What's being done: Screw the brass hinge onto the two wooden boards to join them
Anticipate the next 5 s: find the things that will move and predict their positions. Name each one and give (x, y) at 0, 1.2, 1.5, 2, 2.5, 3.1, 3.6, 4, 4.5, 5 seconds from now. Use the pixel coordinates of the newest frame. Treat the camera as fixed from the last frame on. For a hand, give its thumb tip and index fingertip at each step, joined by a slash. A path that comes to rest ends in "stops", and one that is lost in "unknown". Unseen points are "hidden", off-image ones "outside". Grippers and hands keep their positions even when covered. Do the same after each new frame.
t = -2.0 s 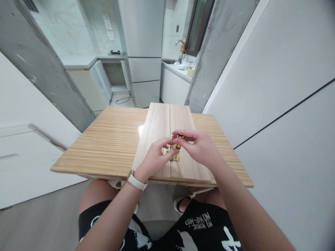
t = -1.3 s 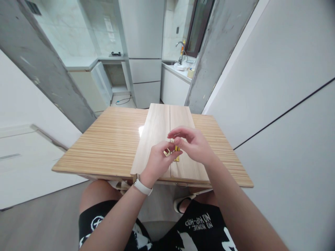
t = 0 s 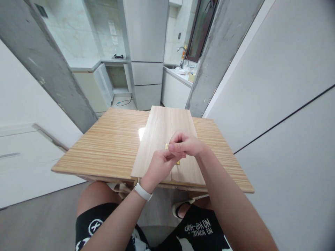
left hand: (182, 155)/(181, 160) (180, 154)/(180, 155) (175, 159)/(179, 157) (180, 154)/(180, 156) (178, 157)/(181, 155) (179, 154)/(180, 156) (176, 157)/(176, 159) (178, 154)/(179, 156) (176, 158)/(178, 160) (180, 155)/(179, 160)
right hand: (166, 145)/(181, 155) (164, 132)/(179, 147) (177, 129)/(179, 148) (164, 144)/(180, 155) (178, 129)/(180, 149) (165, 135)/(180, 150) (166, 135)/(174, 152) (162, 144)/(178, 154) (173, 132)/(179, 151) (168, 140)/(183, 152)

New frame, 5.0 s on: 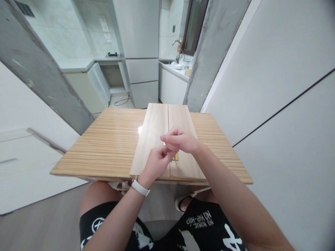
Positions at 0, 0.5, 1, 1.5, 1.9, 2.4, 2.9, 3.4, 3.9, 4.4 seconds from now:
left hand: (176, 151)/(176, 156) (174, 153)/(175, 153) (172, 150)/(173, 153) (171, 154)/(173, 155) (175, 150)/(175, 153) (175, 153)/(178, 149) (174, 151)/(174, 156) (178, 154)/(180, 152) (175, 152)/(174, 157) (177, 151)/(178, 153)
right hand: (161, 136)/(178, 147) (168, 128)/(174, 147) (152, 138)/(171, 147) (166, 129)/(172, 147) (157, 142)/(175, 152) (174, 126)/(176, 145) (157, 146)/(171, 156) (170, 127)/(177, 146) (161, 140)/(171, 151) (165, 131)/(178, 147)

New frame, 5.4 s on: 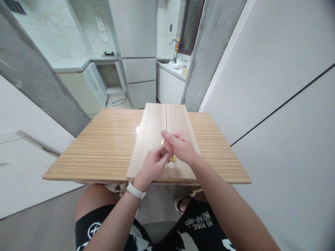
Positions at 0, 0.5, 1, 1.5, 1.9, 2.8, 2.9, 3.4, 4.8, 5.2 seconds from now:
right hand: (162, 131)/(174, 150) (156, 139)/(168, 153) (157, 136)/(173, 151) (166, 133)/(173, 151) (157, 141)/(174, 152) (158, 144)/(169, 155) (156, 142)/(173, 152) (171, 127)/(173, 147) (161, 135)/(171, 150) (160, 132)/(176, 148)

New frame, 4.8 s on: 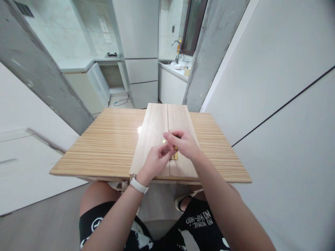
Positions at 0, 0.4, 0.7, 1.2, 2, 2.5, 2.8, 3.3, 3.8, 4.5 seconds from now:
right hand: (163, 133)/(172, 147) (162, 130)/(177, 145) (173, 125)/(177, 145) (163, 140)/(176, 151) (170, 127)/(174, 146) (162, 134)/(176, 148) (169, 127)/(175, 146) (159, 146)/(170, 152) (162, 129)/(173, 146) (161, 139)/(176, 151)

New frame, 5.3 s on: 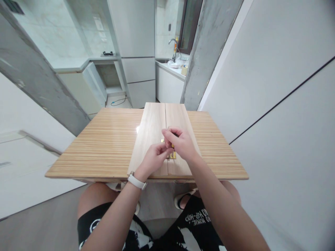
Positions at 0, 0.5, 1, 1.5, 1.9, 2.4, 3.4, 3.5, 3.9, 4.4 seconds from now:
yellow and black screwdriver: (173, 145) (172, 145) (172, 145) hidden hidden hidden hidden hidden (172, 139) (190, 140)
right hand: (162, 129)/(169, 144) (160, 126)/(173, 143) (163, 130)/(169, 144) (165, 125)/(174, 143) (169, 126)/(174, 145) (161, 130)/(175, 145) (161, 127)/(173, 144) (164, 124)/(173, 143) (162, 128)/(171, 144) (162, 125)/(172, 143)

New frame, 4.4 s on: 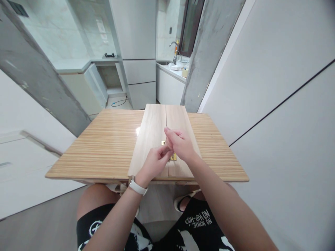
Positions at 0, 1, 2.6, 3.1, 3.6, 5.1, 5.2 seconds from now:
yellow and black screwdriver: (191, 142) (220, 145) (212, 147) (212, 147) hidden hidden hidden
pair of wooden boards with brass hinge: (167, 135) (167, 135) (167, 136) (166, 136) (171, 117) (182, 89) (181, 91)
left hand: (174, 152)/(176, 153) (145, 145)/(144, 141) (144, 143)/(141, 147) (146, 145)/(143, 139) (140, 142)/(135, 129) (139, 135)/(131, 122) (137, 136)/(130, 122)
right hand: (164, 127)/(173, 145) (214, 146)/(216, 142) unknown

